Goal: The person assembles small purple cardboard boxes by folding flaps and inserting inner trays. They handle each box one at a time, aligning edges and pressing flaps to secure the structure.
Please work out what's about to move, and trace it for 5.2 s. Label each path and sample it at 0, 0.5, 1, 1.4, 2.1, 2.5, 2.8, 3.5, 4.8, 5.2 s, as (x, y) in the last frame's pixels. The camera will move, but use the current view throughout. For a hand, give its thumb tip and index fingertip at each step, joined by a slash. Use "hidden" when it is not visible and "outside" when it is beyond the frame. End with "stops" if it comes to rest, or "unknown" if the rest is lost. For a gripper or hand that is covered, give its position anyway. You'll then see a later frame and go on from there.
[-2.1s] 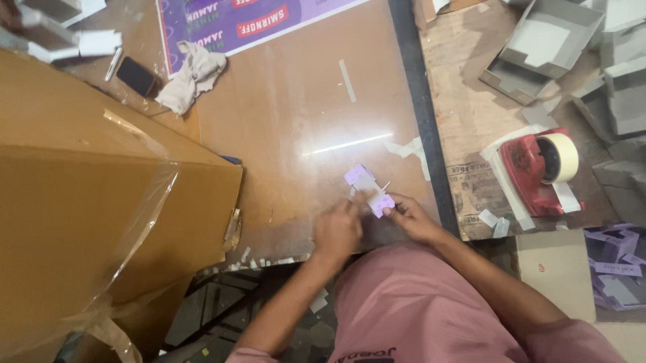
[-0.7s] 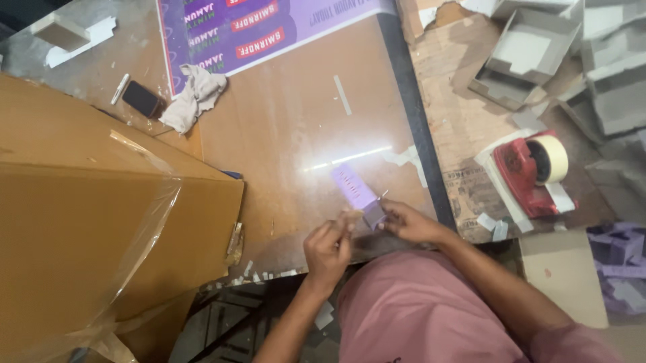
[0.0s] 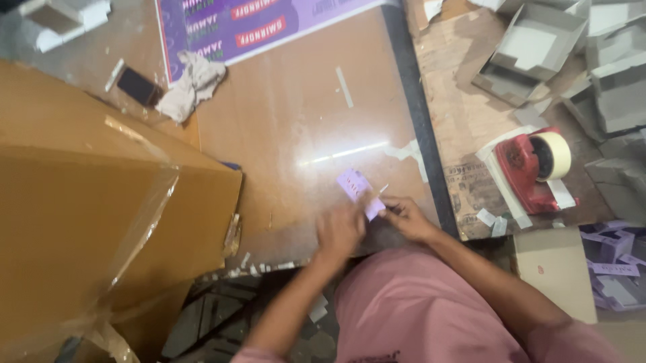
small purple cardboard box: (360, 194) (365, 191) (360, 185) (367, 180) (373, 186) (373, 190) (368, 193) (372, 194) (375, 176) (369, 175)
flat wooden creasing stick: (355, 207) (344, 181) (348, 205) (365, 206) (348, 171) (356, 195) (314, 177) (363, 200) (371, 160) (341, 162)
left hand: (358, 208)/(365, 186) (354, 197)/(360, 177) (346, 208)/(348, 189) (369, 212)/(374, 193) (356, 186)/(358, 164) (359, 188)/(372, 170) (320, 167)/(324, 152) (364, 197)/(370, 180) (369, 166)/(369, 158) (353, 165)/(363, 154)
right hand: (380, 212)/(371, 203) (383, 206)/(372, 199) (382, 211)/(374, 207) (380, 207)/(371, 195) (386, 207)/(376, 203) (388, 204)/(376, 197) (387, 213)/(376, 206) (389, 212)/(379, 197) (379, 209)/(403, 150) (381, 208)/(400, 149)

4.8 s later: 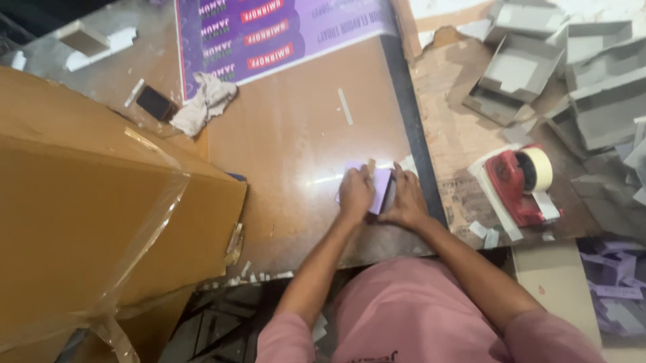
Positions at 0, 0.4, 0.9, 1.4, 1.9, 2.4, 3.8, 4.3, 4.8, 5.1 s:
small purple cardboard box: (371, 190) (366, 188) (361, 187) (359, 187) (356, 197) (367, 215) (380, 208) (365, 201) (364, 209) (363, 207)
flat wooden creasing stick: (367, 174) (338, 176) (347, 210) (340, 210) (318, 222) (351, 208) (352, 212) (360, 223) (315, 212) (313, 183)
left hand: (366, 179)/(366, 172) (350, 177)/(359, 167) (365, 222)/(370, 211) (341, 216)/(348, 197) (318, 204)/(325, 201) (356, 203)/(359, 200) (353, 225)/(361, 212) (362, 232)/(366, 221) (322, 213)/(322, 201) (352, 199)/(344, 173)
right hand: (376, 221)/(398, 165) (377, 220)/(395, 164) (377, 220)/(393, 163) (376, 219)/(390, 166) (375, 210)/(381, 176) (391, 209)/(386, 182) (383, 200)/(372, 188) (373, 202)/(364, 187) (372, 205)/(362, 196) (387, 198)/(375, 190)

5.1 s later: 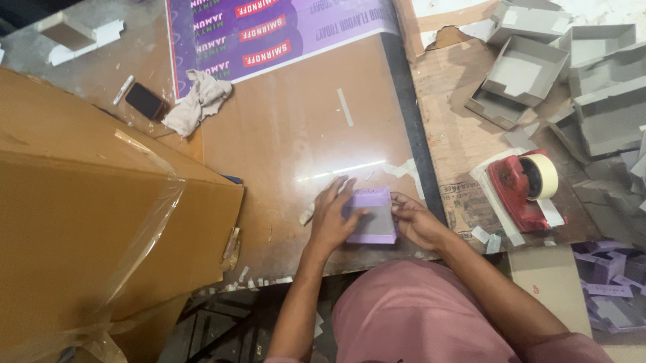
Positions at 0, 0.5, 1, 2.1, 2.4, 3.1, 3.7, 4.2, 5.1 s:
small purple cardboard box: (369, 217) (387, 251) (400, 285) (389, 275) (380, 257) (382, 253) (382, 255) (374, 224) (403, 285)
left hand: (359, 209)/(350, 182) (386, 236)/(384, 219) (397, 283)/(394, 258) (388, 276)/(377, 255) (389, 264)/(379, 247) (392, 259)/(377, 241) (389, 267)/(371, 236) (385, 255)/(386, 249) (384, 256)/(401, 231)
right hand: (394, 207)/(381, 198) (418, 223)/(391, 225) (439, 269)/(410, 266) (409, 258)/(395, 241) (403, 254)/(389, 231) (413, 246)/(396, 222) (409, 249)/(397, 221) (414, 244)/(411, 181) (420, 236)/(397, 236)

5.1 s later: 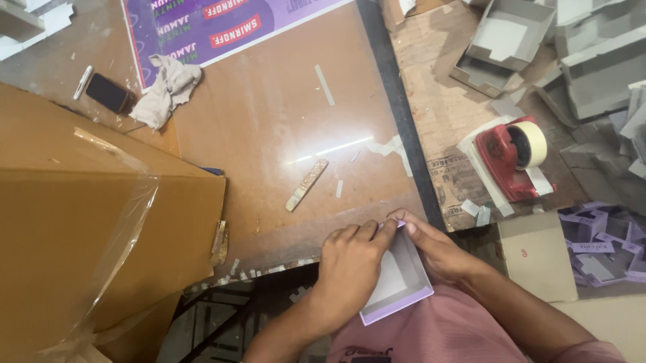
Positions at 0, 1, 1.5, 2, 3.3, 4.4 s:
small purple cardboard box: (394, 274) (396, 201) (402, 184) (387, 194) (389, 171) (621, 260)
flat wooden creasing stick: (307, 185) (309, 204) (331, 199) (366, 201) (318, 202) (323, 195)
left hand: (373, 248)/(389, 220) (324, 193)/(310, 175) (327, 200)/(326, 185) (366, 205)/(377, 186) (366, 193)/(369, 195) (321, 205)/(315, 198)
right hand: (408, 222)/(386, 223) (411, 173)/(414, 162) (373, 211)/(379, 183) (401, 219)/(394, 213) (389, 202)/(387, 197) (583, 286)/(631, 284)

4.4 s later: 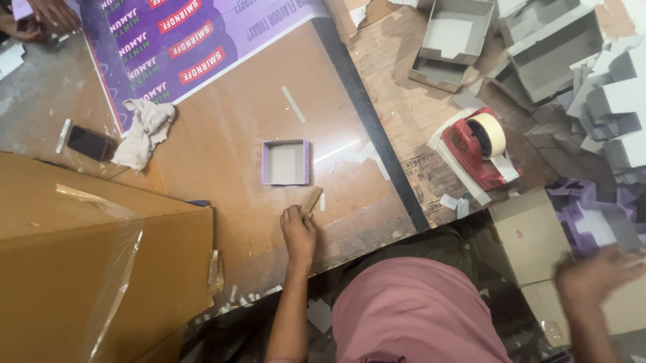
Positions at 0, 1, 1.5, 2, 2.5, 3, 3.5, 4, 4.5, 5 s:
small purple cardboard box: (286, 162) (316, 217) (335, 221) (348, 220) (349, 217) (333, 195) (335, 193) (329, 203) (340, 196) (342, 195)
flat wooden creasing stick: (308, 205) (278, 241) (302, 231) (335, 217) (346, 217) (345, 220) (333, 202) (296, 179) (347, 213) (321, 191)
left hand: (308, 215)/(300, 208) (280, 242)/(276, 237) (303, 232)/(297, 215) (336, 217)/(337, 196) (342, 220)/(347, 201) (348, 224)/(349, 204) (335, 211)/(332, 190) (300, 180)/(294, 164) (341, 217)/(348, 196) (328, 200)/(329, 182)
right hand: (569, 257)/(611, 249) (321, 237)/(311, 220) (331, 223)/(325, 216) (343, 220)/(336, 207) (344, 229)/(338, 209) (352, 217)/(341, 207) (349, 216)/(342, 206) (345, 224)/(335, 211) (352, 217)/(344, 210) (360, 214)/(350, 204)

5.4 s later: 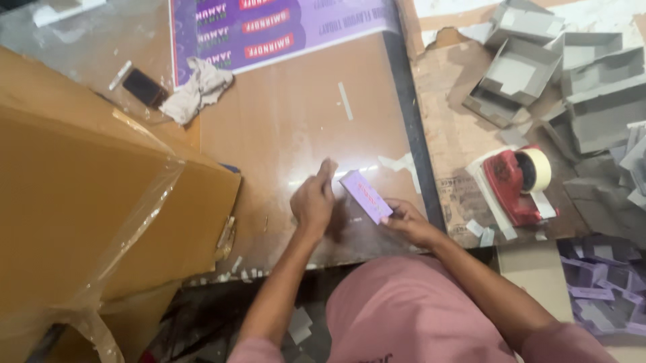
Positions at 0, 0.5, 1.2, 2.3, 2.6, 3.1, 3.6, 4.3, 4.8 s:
small purple cardboard box: (364, 198) (363, 194) (365, 191) (382, 174) (379, 175) (376, 174) (376, 174) (375, 174) (384, 182)
flat wooden creasing stick: (326, 174) (374, 212) (343, 170) (309, 202) stops
left hand: (331, 177)/(332, 159) (370, 216)/(380, 197) (343, 177)/(349, 157) (380, 208)/(384, 196) (381, 198)/(387, 198) (377, 197)/(383, 195) (378, 197)/(384, 195) (378, 198)/(383, 198) (383, 206)/(387, 193)
right hand: (382, 216)/(372, 203) (378, 218)/(372, 215) (376, 215)/(369, 211) (397, 205)/(397, 196) (397, 199)/(408, 180) (393, 196)/(397, 181) (396, 184)/(405, 174) (400, 204)/(393, 193) (396, 208)/(396, 200)

